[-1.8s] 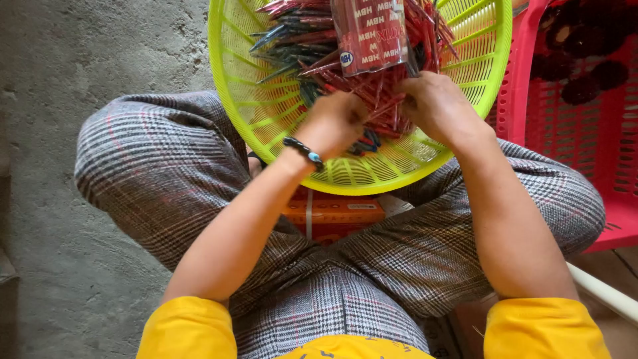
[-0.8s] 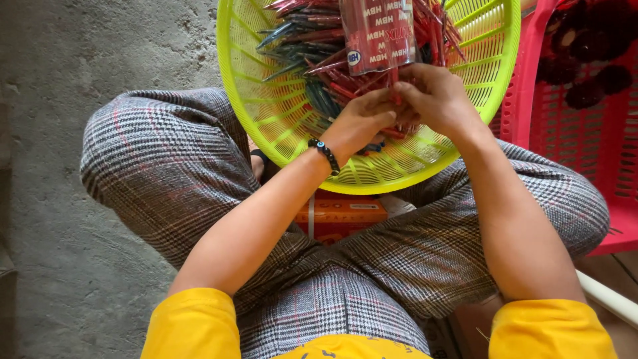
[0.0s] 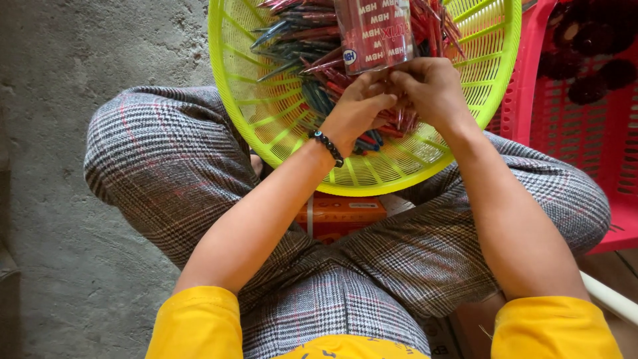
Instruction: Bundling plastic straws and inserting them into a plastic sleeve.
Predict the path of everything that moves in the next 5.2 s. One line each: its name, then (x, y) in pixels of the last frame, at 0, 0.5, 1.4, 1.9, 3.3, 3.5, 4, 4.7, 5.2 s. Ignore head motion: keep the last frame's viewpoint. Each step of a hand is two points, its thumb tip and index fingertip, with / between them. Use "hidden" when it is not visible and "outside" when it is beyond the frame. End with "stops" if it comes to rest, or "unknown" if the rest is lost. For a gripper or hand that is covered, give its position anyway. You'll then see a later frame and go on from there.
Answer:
red pen-like straw: hidden hidden hidden (400, 108) (374, 68) hidden hidden hidden hidden
left hand: (394, 95)/(390, 70) (394, 96)/(390, 73) (379, 123)/(373, 111) (373, 105)/(374, 94) (376, 96)/(371, 77) (373, 95)/(370, 78) (372, 101)/(371, 87) (357, 128)/(356, 125) (358, 119)/(353, 118)
right hand: (397, 76)/(392, 73) (399, 84)/(394, 73) (391, 117)/(392, 110) (436, 112)/(436, 101) (379, 85)/(378, 84) (378, 86)/(377, 81) (381, 94)/(375, 86) (399, 137)/(399, 125) (413, 129)/(407, 116)

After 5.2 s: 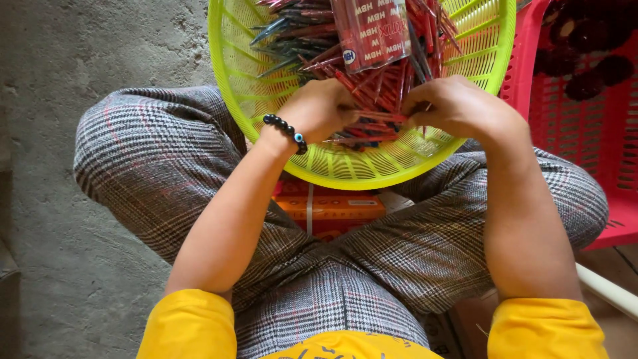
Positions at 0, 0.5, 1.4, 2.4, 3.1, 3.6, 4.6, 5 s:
clear plastic HBW sleeve: (371, 29) (371, 29) (369, 3) (369, 9) (369, 9) (369, 9) (367, 10) (363, 7)
red pen-like straw: (379, 116) (403, 86) (367, 61) hidden hidden hidden hidden hidden
red pen-like straw: hidden hidden hidden hidden hidden (395, 81) (378, 65) hidden
left hand: (355, 114)/(351, 113) (366, 128)/(352, 134) (379, 106)/(380, 88) (367, 94)/(366, 73) (337, 127)/(337, 124) (355, 112)/(354, 113) (377, 96)/(383, 79) (372, 94)/(378, 73)
right hand: (411, 124)/(405, 111) (437, 104)/(443, 96) (377, 82)/(379, 75) (381, 83)/(380, 69) (382, 139)/(381, 123) (424, 105)/(424, 94) (382, 85)/(382, 70) (381, 70)/(380, 67)

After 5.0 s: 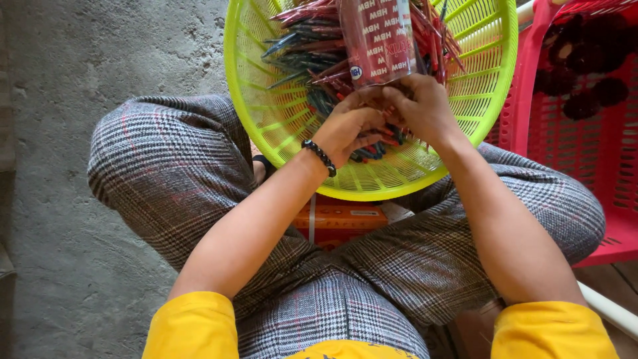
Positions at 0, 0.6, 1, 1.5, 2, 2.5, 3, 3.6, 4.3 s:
red pen-like straw: hidden hidden hidden hidden (389, 125) (397, 114) (414, 100) (387, 82) hidden
left hand: (379, 112)/(385, 93) (379, 117)/(382, 95) (359, 145)/(362, 135) (355, 153)/(359, 143) (364, 123)/(356, 116) (365, 95)/(367, 97) (370, 124)/(365, 122) (385, 113)/(392, 105) (381, 107)/(384, 85)
right hand: (388, 90)/(387, 87) (391, 109)/(387, 87) (390, 143)/(396, 138) (374, 157)/(384, 149) (417, 135)/(413, 123) (431, 138)/(431, 126) (441, 124)/(446, 116) (395, 102)/(393, 97) (391, 104)/(387, 86)

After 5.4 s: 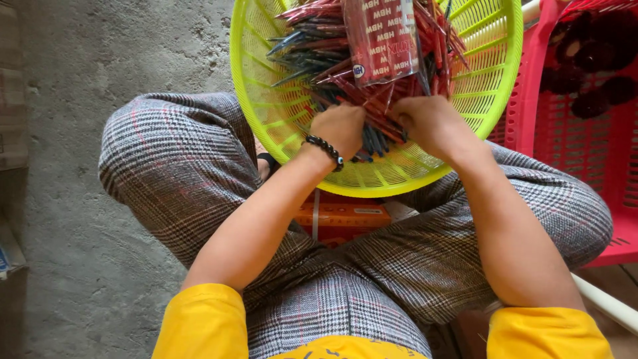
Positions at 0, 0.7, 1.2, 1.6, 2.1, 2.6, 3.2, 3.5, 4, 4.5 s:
clear plastic HBW sleeve: (381, 37) (381, 37) (381, 37) (381, 37) (381, 37) (380, 36) (380, 33) (379, 31) (378, 24) (380, 24)
red pen-like straw: hidden hidden (395, 117) (399, 100) (382, 87) (377, 86) (373, 84) hidden hidden hidden
left hand: (353, 130)/(355, 122) (364, 150)/(365, 135) (396, 155)/(398, 145) (400, 136)/(405, 134) (378, 104)/(384, 100) (378, 105)/(379, 90) (381, 110)/(386, 98) (380, 107)/(382, 92) (384, 118)/(381, 91) (382, 112)/(377, 86)
right hand: (399, 117)/(391, 110) (386, 144)/(388, 132) (425, 148)/(425, 139) (405, 118)/(407, 113) (387, 110)/(389, 89) (389, 106)/(384, 89) (393, 103)/(385, 87) (391, 111)/(380, 86) (389, 118)/(370, 86) (390, 124)/(369, 80)

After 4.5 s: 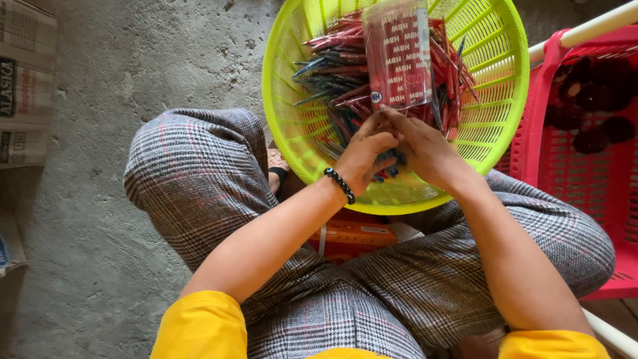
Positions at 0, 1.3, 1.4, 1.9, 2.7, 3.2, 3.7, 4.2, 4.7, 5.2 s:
red pen-like straw: hidden hidden hidden hidden hidden hidden hidden hidden (416, 141) (388, 119)
left hand: (393, 135)/(390, 110) (354, 154)/(355, 150) (346, 147)/(349, 142) (340, 137)/(340, 135) (355, 159)/(367, 136) (359, 158)/(364, 145) (357, 164)/(365, 145) (362, 157)/(367, 145) (411, 182)/(400, 184) (391, 141)/(394, 137)
right hand: (401, 146)/(384, 105) (399, 172)/(393, 163) (406, 172)/(399, 161) (410, 166)/(400, 160) (402, 166)/(404, 164) (388, 174)/(385, 160) (384, 183)/(371, 175) (394, 174)/(389, 162) (436, 115)/(434, 100) (403, 142)/(402, 138)

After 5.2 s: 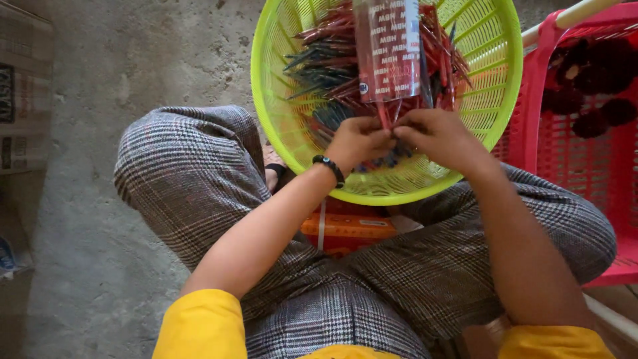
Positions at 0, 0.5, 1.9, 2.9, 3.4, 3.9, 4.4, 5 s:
red pen-like straw: hidden hidden hidden (391, 126) (381, 111) (384, 103) hidden hidden
left hand: (387, 132)/(390, 128) (370, 117)/(373, 103) (372, 123)/(376, 123) (390, 122)/(404, 132) (384, 118)/(388, 111) (389, 119)/(386, 108) (381, 121)/(378, 104) (376, 127)/(374, 112)
right hand: (398, 132)/(398, 128) (398, 125)/(389, 111) (403, 145)/(407, 132) (407, 153)/(416, 151) (388, 139)/(386, 130) (385, 118)/(390, 114) (388, 113)/(392, 107) (394, 124)/(394, 108)

